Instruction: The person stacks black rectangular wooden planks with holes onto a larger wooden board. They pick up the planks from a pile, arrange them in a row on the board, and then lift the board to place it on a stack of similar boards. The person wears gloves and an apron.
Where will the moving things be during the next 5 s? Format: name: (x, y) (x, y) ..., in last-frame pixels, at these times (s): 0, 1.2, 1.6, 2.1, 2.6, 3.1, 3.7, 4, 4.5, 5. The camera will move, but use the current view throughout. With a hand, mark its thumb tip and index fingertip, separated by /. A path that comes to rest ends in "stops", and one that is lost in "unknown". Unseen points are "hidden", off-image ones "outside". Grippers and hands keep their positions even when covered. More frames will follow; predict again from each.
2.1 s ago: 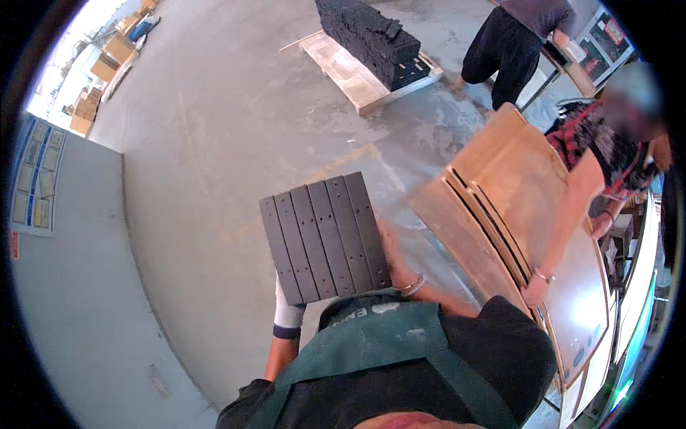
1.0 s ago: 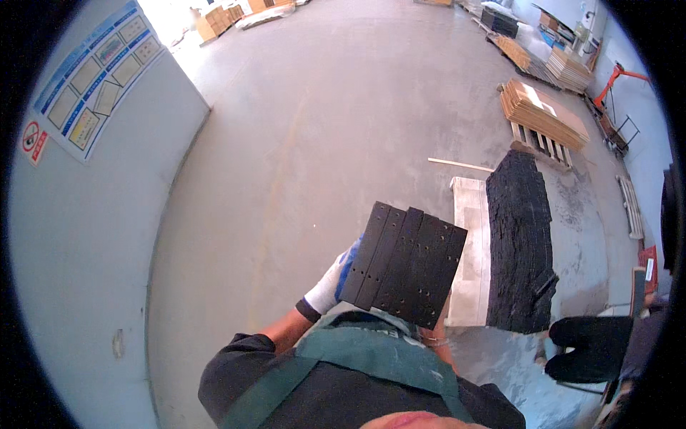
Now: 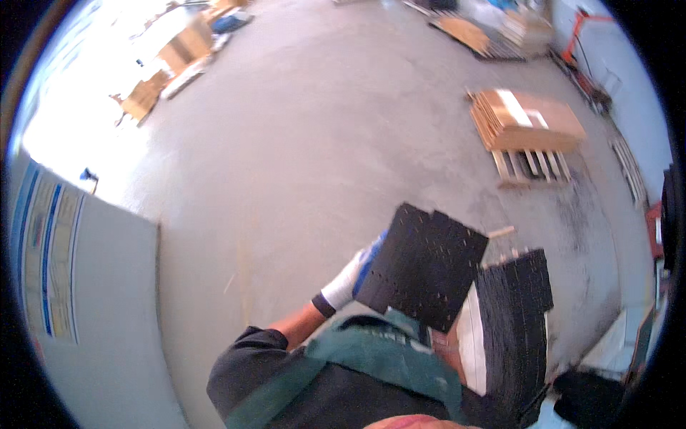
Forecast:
stack of black planks with holes: (422, 266) (500, 98) (562, 120) (616, 177) (635, 241) (621, 290) (579, 306) (560, 314) (553, 311) (552, 318)
left hand: (380, 256)/(388, 245) (471, 87)/(477, 88) (542, 102)/(546, 110) (603, 152)/(607, 163) (642, 225)/(636, 234) (633, 301)/(625, 304) (588, 326)/(579, 333) (565, 339)/(556, 343) (557, 339)/(550, 341) (559, 344)/(552, 341)
right hand: (455, 288)/(445, 273) (531, 115)/(532, 119) (584, 142)/(584, 148) (624, 194)/(622, 204) (636, 252)/(629, 265) (609, 285)/(602, 293) (572, 289)/(570, 291) (554, 297)/(551, 299) (542, 297)/(539, 297) (547, 300)/(541, 301)

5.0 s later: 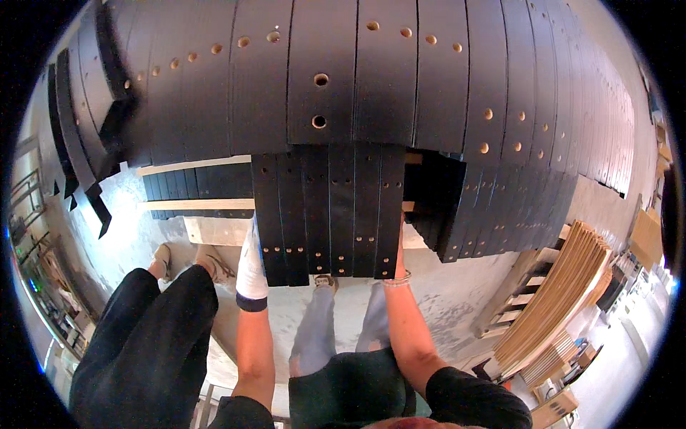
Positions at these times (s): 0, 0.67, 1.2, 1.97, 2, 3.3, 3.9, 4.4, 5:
stack of black planks with holes: (330, 212) (316, 206) (315, 198) (319, 204) (320, 202) (347, 228) (350, 220) (367, 213) (373, 205)
left hand: (254, 227)/(265, 210) (254, 227)/(254, 208) (255, 229)/(251, 206) (256, 208)/(266, 193) (258, 207)/(267, 192) (280, 241)/(285, 215) (285, 232)/(286, 201) (301, 230)/(309, 192) (341, 206)/(309, 171)
right hand: (381, 203)/(379, 190) (385, 199)/(381, 183) (397, 197)/(385, 194) (376, 223)/(388, 191) (380, 221)/(389, 191) (396, 230)/(404, 201) (425, 299)/(412, 275) (424, 238)/(410, 212) (371, 223)/(352, 198)

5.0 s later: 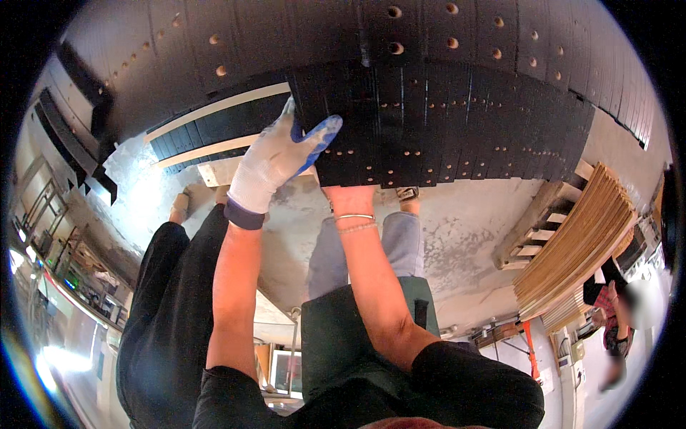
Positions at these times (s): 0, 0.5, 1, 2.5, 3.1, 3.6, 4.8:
left hand: (327, 130)/(297, 101) (313, 108)/(283, 83) (325, 109)/(301, 82) (326, 143)/(316, 114) (288, 147)/(322, 121) (289, 214)/(282, 192) (469, 371)/(469, 348)
right hand: (367, 144)/(346, 121) (420, 150)/(400, 127) (442, 182)/(421, 175) (591, 114)/(568, 107) (586, 117)/(564, 110) (578, 116)/(549, 107) (552, 293)/(544, 295)

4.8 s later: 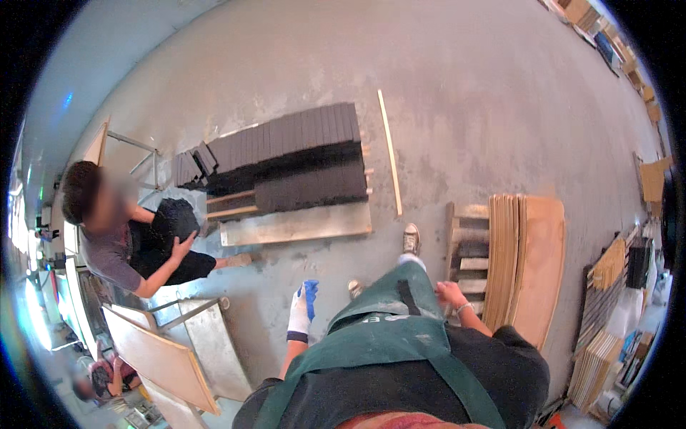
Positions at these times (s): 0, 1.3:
left hand: (309, 281)/(318, 281) (403, 4)/(406, 9)
right hand: (438, 284)/(437, 293) (466, 82)/(463, 89)

